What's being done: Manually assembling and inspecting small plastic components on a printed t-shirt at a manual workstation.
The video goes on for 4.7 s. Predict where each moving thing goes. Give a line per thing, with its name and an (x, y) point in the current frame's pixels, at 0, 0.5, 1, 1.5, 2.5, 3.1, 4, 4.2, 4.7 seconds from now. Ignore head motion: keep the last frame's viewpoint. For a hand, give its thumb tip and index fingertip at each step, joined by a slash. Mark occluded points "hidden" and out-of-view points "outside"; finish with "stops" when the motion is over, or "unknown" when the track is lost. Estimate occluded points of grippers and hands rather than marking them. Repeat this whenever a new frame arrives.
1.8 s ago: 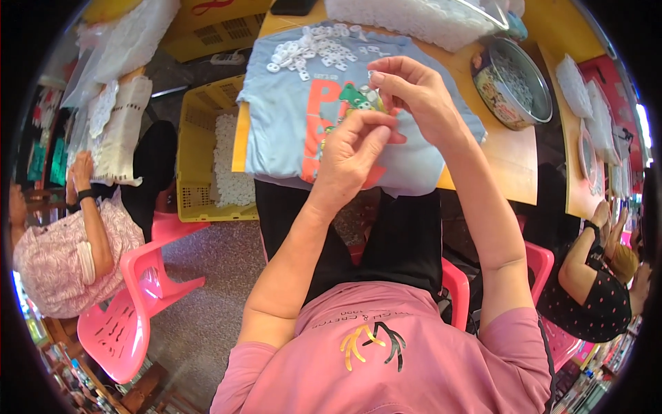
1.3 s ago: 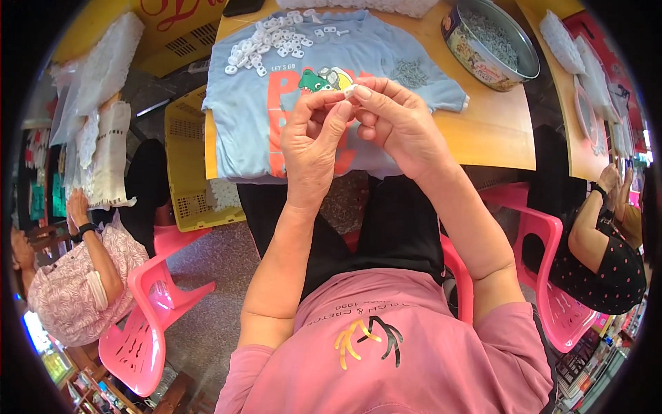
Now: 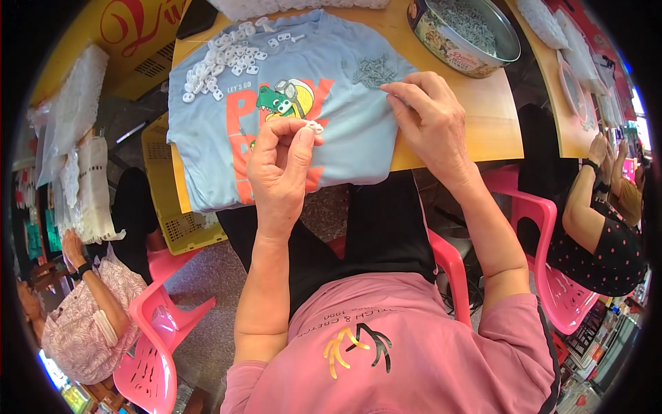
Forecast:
white plastic clip piece: (314, 127) (313, 126) (315, 127) (315, 125) (315, 124) (316, 120) (314, 119) (314, 118) (310, 114)
right hand: (397, 98)/(392, 87) (401, 109)/(397, 100) (389, 93)/(394, 88) (391, 98)/(400, 92) (337, 115)/(331, 108) (323, 110)/(327, 115) (321, 104)/(325, 114) stops

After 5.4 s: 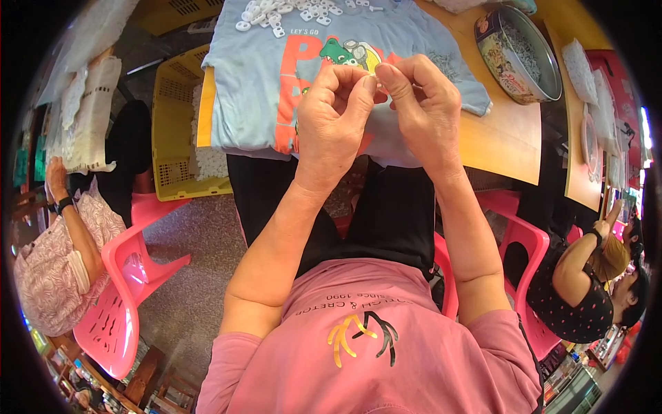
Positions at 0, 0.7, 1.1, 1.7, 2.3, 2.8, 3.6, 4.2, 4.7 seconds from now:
white plastic clip piece: (372, 76) (370, 71) (358, 66) (364, 68) (372, 72) (371, 72) (366, 70) (366, 65) (372, 70)
small metal spring: hidden (379, 68) (375, 72) (369, 78) (379, 72) (377, 72) hidden hidden hidden
left hand: (373, 81)/(371, 81) (361, 71)/(366, 72) (348, 64)/(356, 67) (353, 66)/(358, 66) (363, 71)/(365, 72) (363, 72)/(364, 74) (361, 73)/(360, 75) (364, 73)/(361, 72) (374, 79)/(370, 77)
right hand: (381, 69)/(390, 80) (391, 65)/(376, 72) (389, 70)/(375, 75) (377, 90)/(375, 79) (389, 64)/(378, 66) (386, 64)/(376, 66) (379, 64)/(374, 70) (379, 63)/(379, 67) (392, 63)/(392, 65)

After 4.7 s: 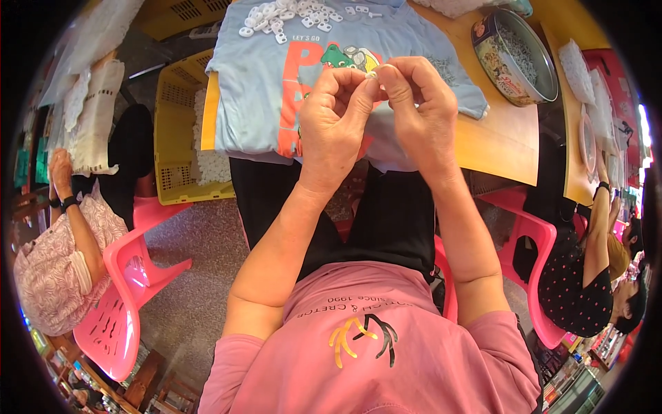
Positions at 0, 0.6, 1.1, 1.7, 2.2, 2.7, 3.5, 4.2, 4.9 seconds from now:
white plastic clip piece: (371, 76) (374, 84) (375, 83) (380, 83) (381, 87) (380, 86) (384, 92) (384, 84) (389, 82)
small metal spring: hidden (381, 86) (383, 87) (386, 87) (387, 90) (388, 89) (389, 99) hidden hidden
left hand: (374, 84)/(370, 82) (376, 90)/(373, 89) (377, 89)/(373, 88) (379, 88)/(376, 91) (383, 92)/(378, 95) (382, 90)/(379, 92) (380, 96)/(379, 99) (384, 89)/(379, 92) (385, 89)/(382, 92)
right hand: (391, 68)/(391, 70) (394, 86)/(401, 83) (391, 91)/(390, 86) (404, 87)/(402, 79) (397, 92)/(400, 87) (407, 86)/(409, 82) (393, 95)/(403, 101) (290, 26)/(282, 21) (256, 29)/(243, 31)

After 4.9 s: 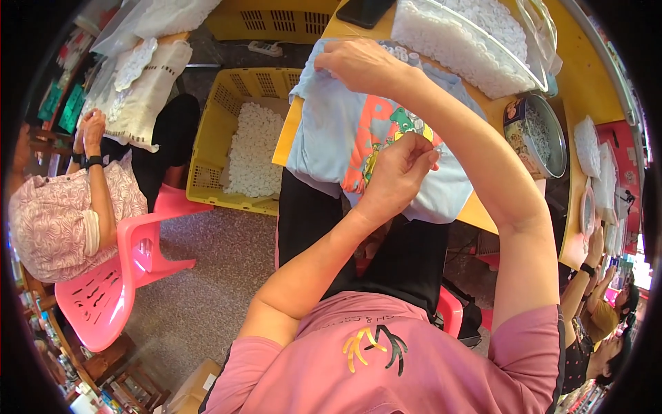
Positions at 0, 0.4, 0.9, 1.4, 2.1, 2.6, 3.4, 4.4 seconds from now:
white plastic clip piece: (439, 149) (431, 146) (427, 147) (427, 146) (427, 144) (423, 139) (423, 142) (426, 158)
white plastic clip piece: hidden (415, 69) (439, 147) (441, 146) (432, 141) (427, 137) (427, 141) (427, 156)
left hand: (435, 154)/(431, 156) (430, 149)/(427, 151) (426, 150)/(424, 149) (428, 150)/(424, 150) (426, 146)/(424, 147) (422, 144)/(419, 146) (422, 148)/(420, 148) (430, 167)/(430, 135)
right hand: (338, 69)/(326, 67) (418, 70)/(412, 65) (451, 144)/(436, 136) (452, 145)/(439, 135) (439, 144)/(433, 132) (435, 140)/(431, 128) (437, 138)/(425, 129) (439, 153)/(423, 149)

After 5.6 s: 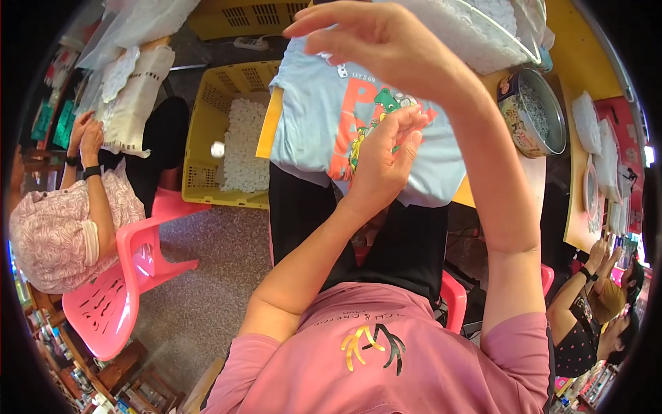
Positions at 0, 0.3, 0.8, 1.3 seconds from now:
left hand: (419, 135)/(421, 113) (421, 137)/(425, 127) (421, 139)/(428, 131) (415, 134)/(416, 114)
right hand: (316, 36)/(306, 31) (402, 43)/(402, 41) (382, 71)/(389, 68) (425, 108)/(420, 109)

